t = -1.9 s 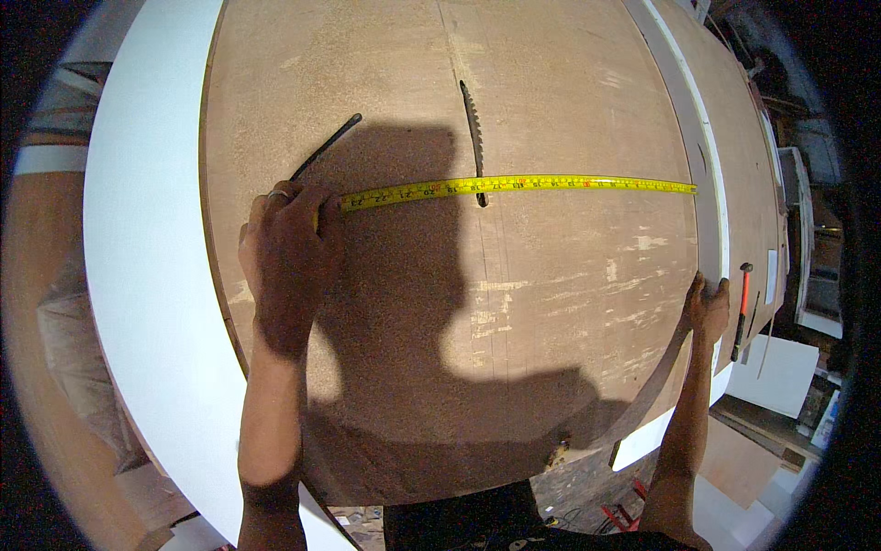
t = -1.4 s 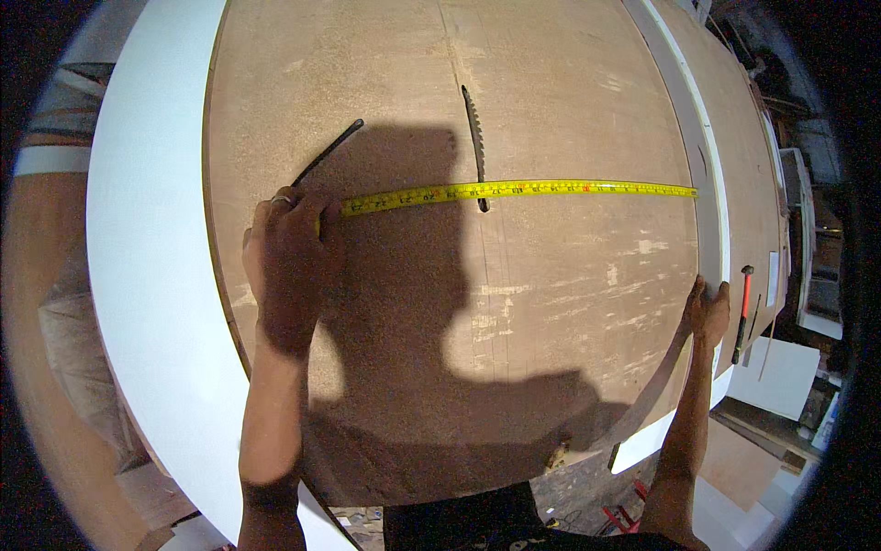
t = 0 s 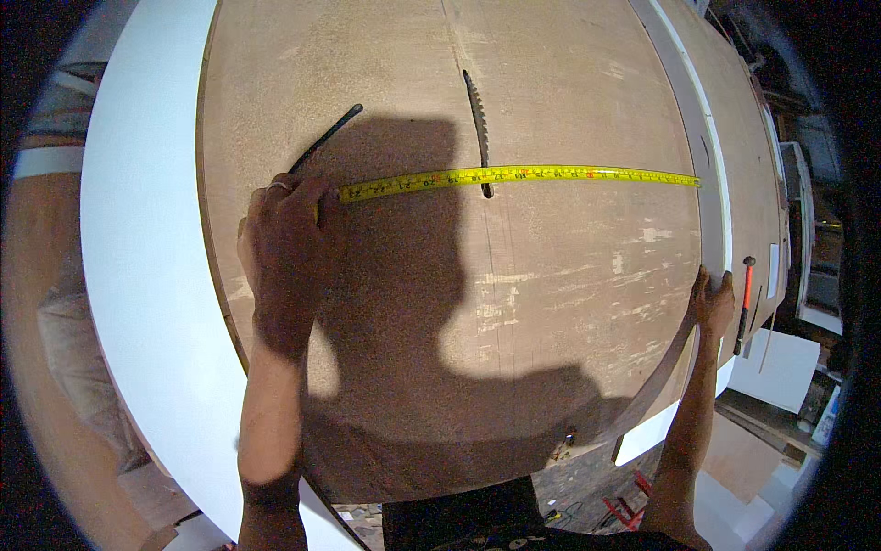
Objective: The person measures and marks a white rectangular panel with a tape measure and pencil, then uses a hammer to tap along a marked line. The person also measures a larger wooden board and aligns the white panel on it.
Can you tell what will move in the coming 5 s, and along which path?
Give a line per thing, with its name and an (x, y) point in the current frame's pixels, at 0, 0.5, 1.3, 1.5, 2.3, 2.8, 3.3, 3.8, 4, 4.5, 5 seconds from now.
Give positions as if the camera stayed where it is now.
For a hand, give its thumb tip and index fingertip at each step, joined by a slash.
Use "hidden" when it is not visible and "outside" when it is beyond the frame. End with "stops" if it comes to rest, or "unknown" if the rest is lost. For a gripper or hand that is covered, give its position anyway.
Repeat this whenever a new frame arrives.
right hand: (704, 268)/(722, 276) (704, 267)/(723, 274) (512, 113)/(520, 119) (472, 108)/(495, 124) (477, 108)/(494, 126) (475, 118)/(499, 136) (499, 101)/(506, 120) (733, 254)/(746, 245) (725, 299)/(732, 293) (710, 305)/(724, 299) (707, 304)/(721, 301)

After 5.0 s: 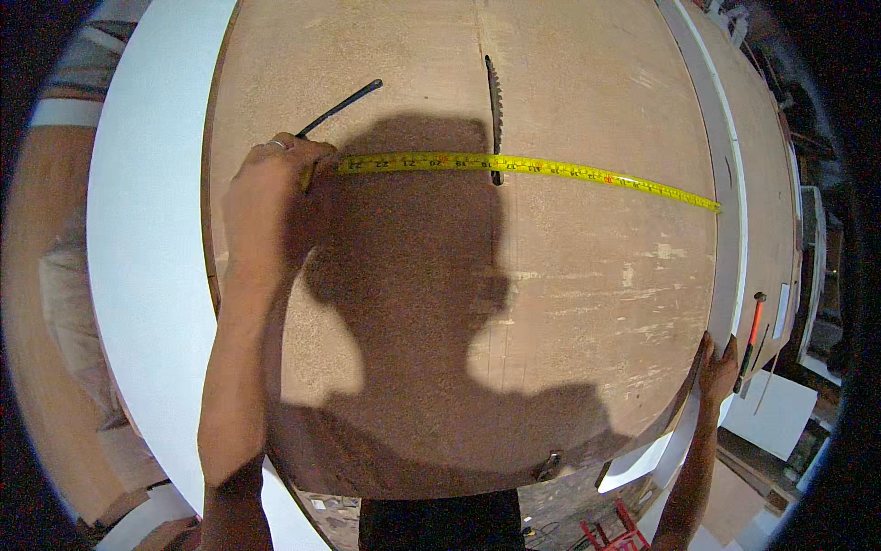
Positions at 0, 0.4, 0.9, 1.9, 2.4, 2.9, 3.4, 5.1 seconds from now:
yellow tape measure: (311, 174) (313, 173) (316, 170) (315, 166) (318, 167) (316, 168) (316, 167) (332, 164)
left hand: (319, 172)/(328, 157) (318, 169)/(327, 159) (320, 167)/(326, 155) (324, 162)/(326, 156) (318, 166)/(328, 155) (316, 167)/(323, 154) (326, 164)/(328, 152) (336, 164)/(334, 154)

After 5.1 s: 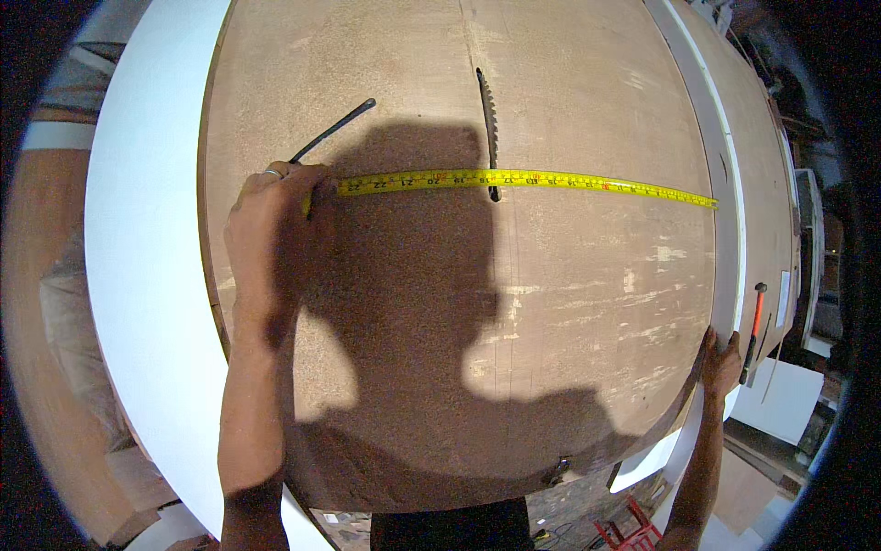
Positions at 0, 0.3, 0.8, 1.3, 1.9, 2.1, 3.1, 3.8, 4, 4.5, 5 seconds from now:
yellow tape measure: (311, 198) (309, 194) (309, 196) (325, 188) (293, 302) (374, 405) (491, 410) stops
orange-handled hammer: (756, 326) (756, 326) (756, 326) (756, 326) (756, 326) (756, 326) (756, 326) (767, 288) (763, 270) (741, 253) (755, 126)
white T-shaped saw fence: (731, 207) (731, 203) (730, 202) (713, 234) (710, 237) (704, 238) (706, 255) (714, 251) (713, 248) (707, 244) (713, 237)
left hand: (320, 190)/(317, 179) (318, 185)/(318, 177) (316, 193)/(318, 178) (299, 188)/(302, 178) (284, 278)/(275, 282) (369, 376)/(326, 332) (691, 326)/(685, 302) (691, 333)/(690, 308) (690, 335)/(690, 309) (694, 328)/(681, 305) (693, 335)/(685, 312)
right hand: (713, 328)/(730, 332) (713, 325)/(731, 329) (713, 327)/(734, 327) (702, 311)/(717, 314) (700, 302)/(711, 303) (693, 301)/(702, 286) (731, 290)/(728, 279) (748, 309)/(746, 303) (752, 293)/(742, 283) (737, 272)/(733, 265) (742, 164)/(735, 161)

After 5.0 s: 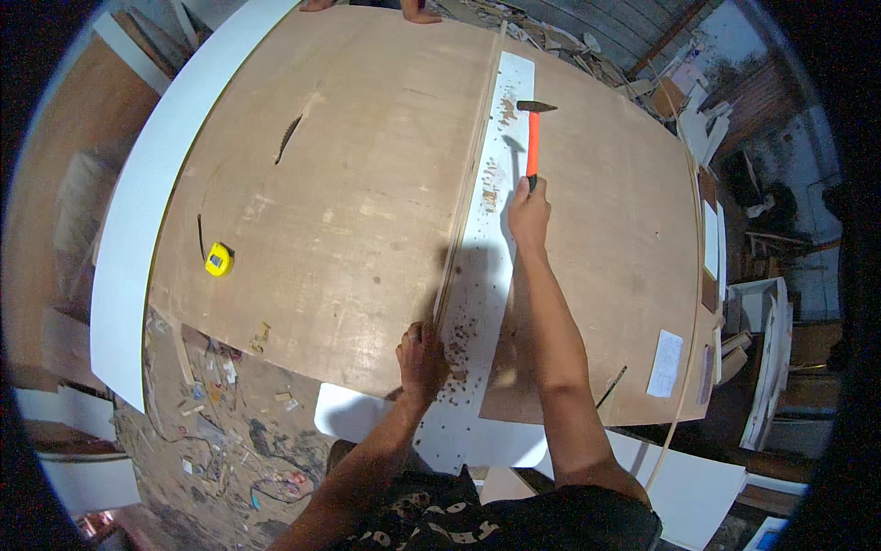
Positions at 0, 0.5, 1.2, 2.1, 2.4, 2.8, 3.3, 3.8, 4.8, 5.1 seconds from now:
yellow tape measure: (218, 259) (218, 259) (218, 259) (218, 259) (218, 259) (218, 259) (230, 246) (525, 376) (550, 352) (550, 352)
orange-handled hammer: (533, 147) (506, 159) (495, 373) (480, 408) (480, 410) (495, 395) (572, 364) stops
long white panel: (143, 190) (143, 190) (143, 190) (143, 190) (143, 190) (143, 190) (143, 190) (143, 190) (143, 190) (99, 273)
white T-shaped saw fence: (482, 259) (479, 264) (479, 282) (478, 284) (477, 284) (483, 268) (502, 249) stops
left hand: (444, 348)/(427, 315) (437, 345)/(429, 314) (437, 379)/(423, 336) (435, 369)/(427, 335) (430, 366)/(425, 335) (430, 365)/(423, 335) (264, 246)/(250, 236) (316, 356)/(297, 339) (207, 393)/(212, 388) (99, 330)/(97, 329)
right hand: (518, 187)/(524, 192) (510, 183)/(521, 189) (493, 404)/(498, 396) (485, 441)/(491, 434) (473, 441)/(482, 440) (496, 428)/(502, 423) (559, 406)/(575, 386) (521, 363)/(531, 341) (245, 422)/(251, 412) (185, 400)/(200, 393)

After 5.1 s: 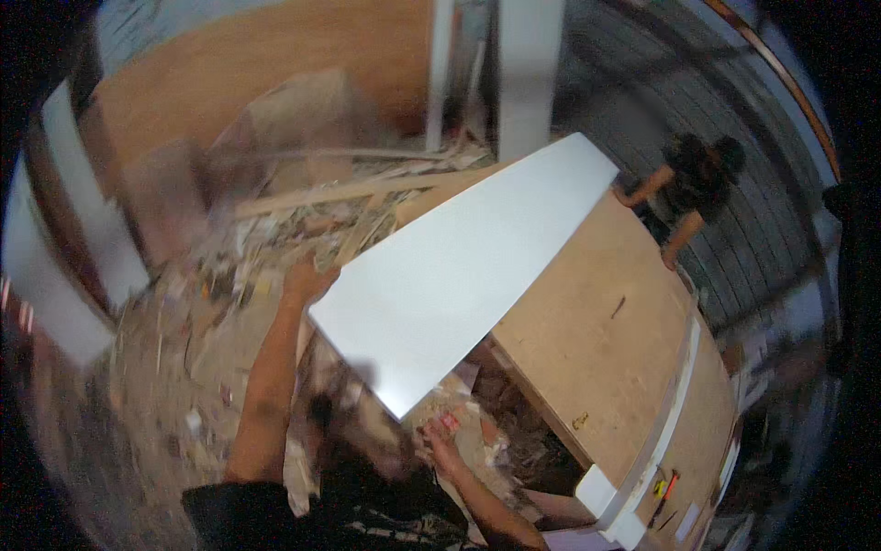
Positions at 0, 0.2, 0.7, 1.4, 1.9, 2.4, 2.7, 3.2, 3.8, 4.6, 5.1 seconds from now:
long white panel: (475, 262) (482, 255) (477, 305) (419, 287) (434, 266) (469, 250) (499, 242) (493, 170) (489, 317) (493, 313) (507, 299)
left hand: (337, 271)/(315, 261) (360, 279)/(350, 280) (336, 404)/(331, 402) (216, 351)/(217, 349) (202, 318)/(201, 316) (265, 268)/(262, 273) (366, 230)/(357, 231) (318, 120)/(308, 108) (366, 133)/(364, 134) (429, 178)/(423, 175) (365, 213)/(404, 212)
right hand: (426, 425)/(425, 424) (407, 407)/(403, 405) (422, 506)/(427, 503) (364, 396)/(372, 394) (356, 371)/(360, 380) (433, 330)/(424, 333) (452, 317)/(443, 328) (419, 260)/(408, 273) (395, 331)/(398, 311) (437, 291)/(437, 299) (445, 264)/(429, 268)

